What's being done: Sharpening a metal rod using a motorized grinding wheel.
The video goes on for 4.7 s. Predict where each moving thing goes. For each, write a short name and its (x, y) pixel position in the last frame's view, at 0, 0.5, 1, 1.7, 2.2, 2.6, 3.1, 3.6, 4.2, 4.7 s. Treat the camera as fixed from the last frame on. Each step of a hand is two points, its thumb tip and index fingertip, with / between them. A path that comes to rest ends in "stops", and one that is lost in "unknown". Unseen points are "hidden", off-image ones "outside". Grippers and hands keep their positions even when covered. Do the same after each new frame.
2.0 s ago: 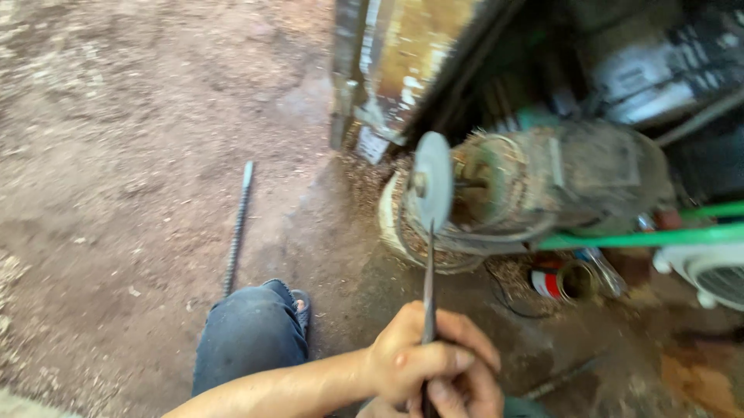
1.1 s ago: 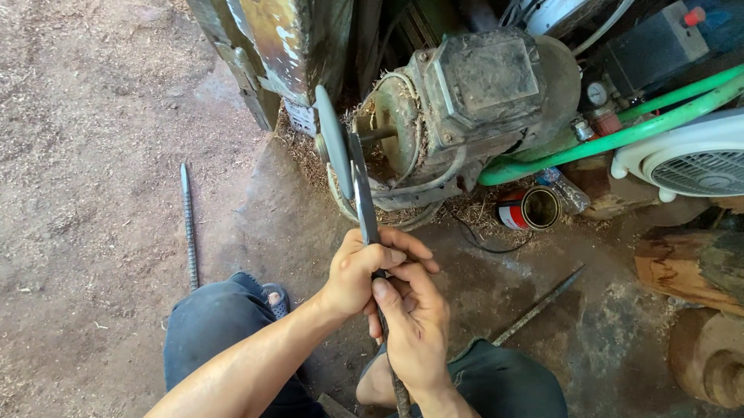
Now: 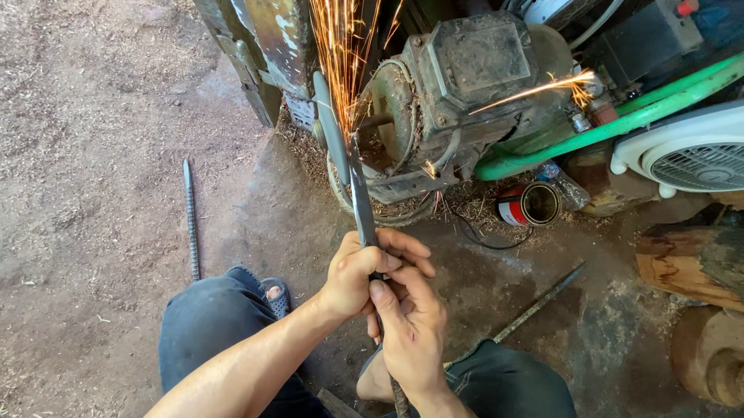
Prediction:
long steel rebar chisel with flattened ends: (380, 311) (394, 315) (396, 310) (387, 303) (384, 305) (385, 305) (388, 312) (420, 341) stops
left hand: (388, 260)/(421, 252) (408, 264)/(436, 262) (414, 249)/(434, 257) (393, 251)/(423, 246) (390, 253)/(422, 246) (390, 256)/(423, 249) (402, 262)/(431, 260) (426, 323)/(453, 306) (433, 317)/(447, 307) (438, 305)/(440, 303)
right hand: (375, 282)/(371, 276) (397, 295)/(390, 283) (405, 286)/(392, 272) (387, 279)/(381, 267) (384, 279)/(377, 266) (385, 280)/(377, 270) (392, 293)/(385, 277) (451, 341)/(422, 307) (458, 335)/(433, 297) (451, 326)/(428, 291)

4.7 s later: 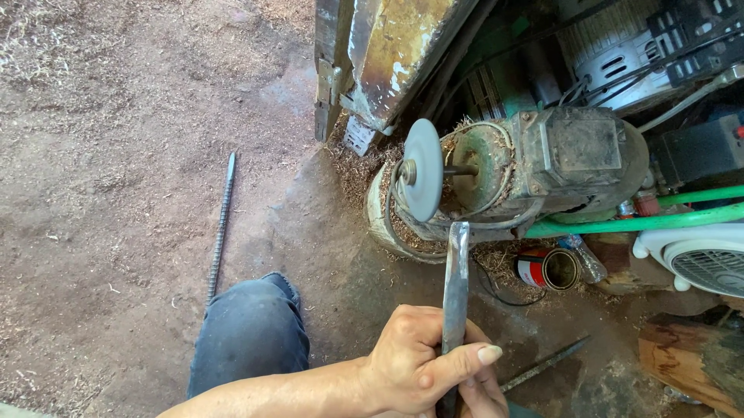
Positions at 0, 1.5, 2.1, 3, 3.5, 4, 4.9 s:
long steel rebar chisel with flattened ends: (449, 383) (415, 379) (418, 371) outside (501, 327) (431, 250) (389, 305)
left hand: (488, 354)/(483, 352) (440, 345)/(440, 338) (424, 346)/(425, 348) unknown
right hand: (469, 376)/(446, 336) (435, 370)/(401, 361) (441, 364)/(402, 363) (549, 409)/(606, 417) unknown

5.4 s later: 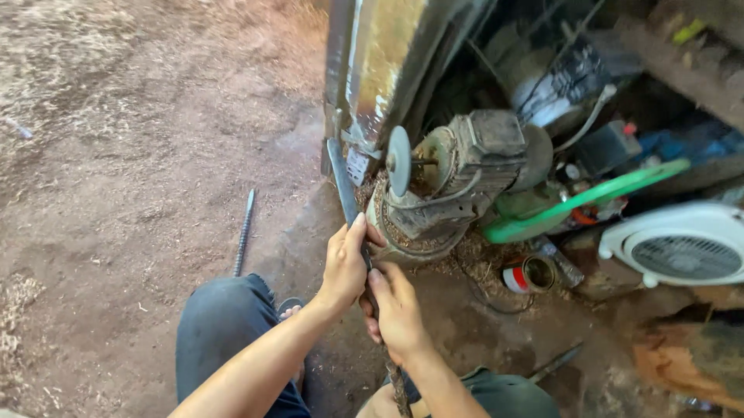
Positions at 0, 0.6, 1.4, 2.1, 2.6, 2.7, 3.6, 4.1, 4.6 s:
long steel rebar chisel with flattened ends: (374, 302) (394, 283) (396, 293) (397, 285) (402, 293) (403, 294) (404, 298) (402, 295) (398, 287)
left hand: (357, 217)/(373, 241) (387, 212)/(395, 239) (388, 219)/(397, 247) (387, 215)/(394, 244) (393, 223)/(399, 252) (394, 223)/(399, 253) (393, 230)/(399, 262) (392, 225)/(399, 256) (388, 218)/(395, 248)
right hand: (375, 273)/(363, 265) (397, 269)/(382, 276) (397, 277)/(384, 282) (393, 277)/(382, 279) (399, 285)/(388, 288) (400, 287)/(388, 289) (401, 292)/(389, 294) (399, 291)/(390, 274) (396, 280)/(386, 268)

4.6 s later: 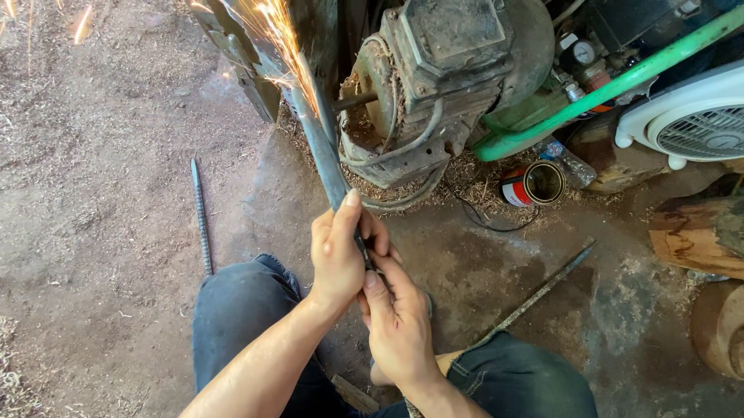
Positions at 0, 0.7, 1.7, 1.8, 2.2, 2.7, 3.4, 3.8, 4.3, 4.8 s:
long steel rebar chisel with flattened ends: (373, 281) (376, 280) (378, 293) (379, 294) (379, 293) (376, 288) (344, 273) (310, 281) (280, 286) (281, 284)
left hand: (347, 195)/(364, 231) (349, 193)/(365, 231) (355, 211)/(371, 249) (355, 210)/(371, 250) (355, 209)/(372, 249) (353, 204)/(368, 241) (302, 179)/(352, 215) (250, 181)/(319, 232) (208, 185)/(278, 208) (210, 186)/(277, 208)
right hand: (370, 272)/(359, 253) (371, 270)/(360, 253) (375, 287)/(368, 264) (375, 287)/(367, 264) (376, 286)/(367, 262) (373, 279)/(363, 262) (336, 217)/(311, 202) (297, 239)/(291, 245) (232, 251)/(255, 229) (232, 252)/(268, 238)

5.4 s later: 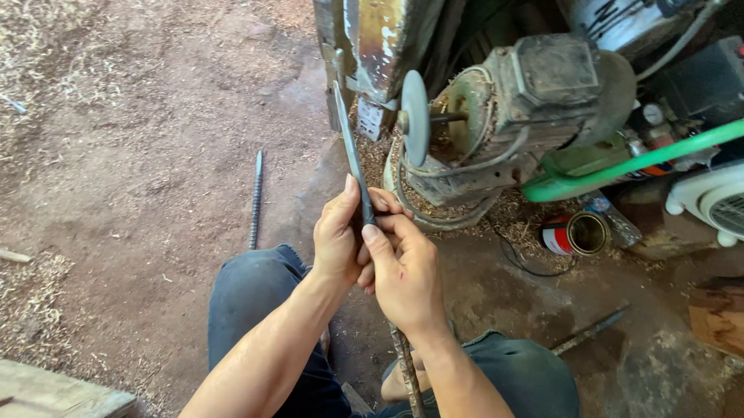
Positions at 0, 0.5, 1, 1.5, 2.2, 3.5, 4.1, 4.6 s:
long steel rebar chisel with flattened ends: (384, 284) (412, 279) (423, 286) (424, 297) (421, 300) (427, 290) (420, 311) (413, 299)
left hand: (342, 178)/(379, 206) (393, 182)/(414, 208) (414, 187)/(429, 210) (418, 192)/(430, 217) (418, 205)/(430, 228) (419, 194)/(431, 217) (417, 234)/(431, 256) (413, 221)/(449, 238)
right hand: (369, 227)/(363, 235) (406, 216)/(391, 232) (422, 220)/(405, 233) (424, 226)/(403, 236) (424, 239)/(403, 250) (425, 226)/(403, 230) (432, 273)/(409, 289) (407, 264)/(408, 250)

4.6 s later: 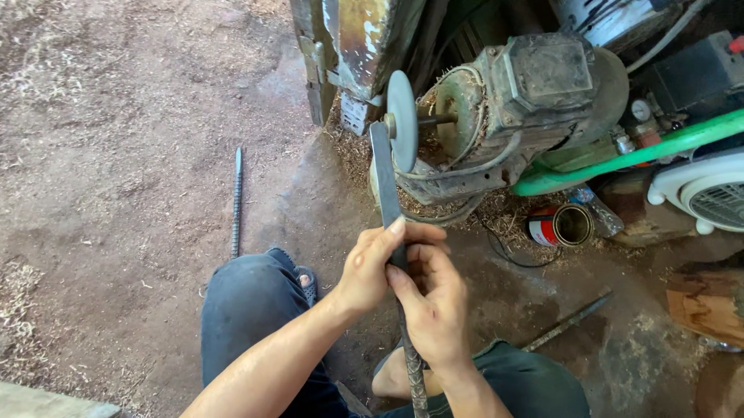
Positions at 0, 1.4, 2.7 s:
long steel rebar chisel with flattened ends: (401, 302) (409, 286) (408, 298)
left hand: (398, 222)/(436, 236) (408, 199)/(429, 231) (409, 211)/(428, 242)
right hand: (394, 267)/(395, 251) (397, 240)/(387, 240) (398, 250)/(385, 241)

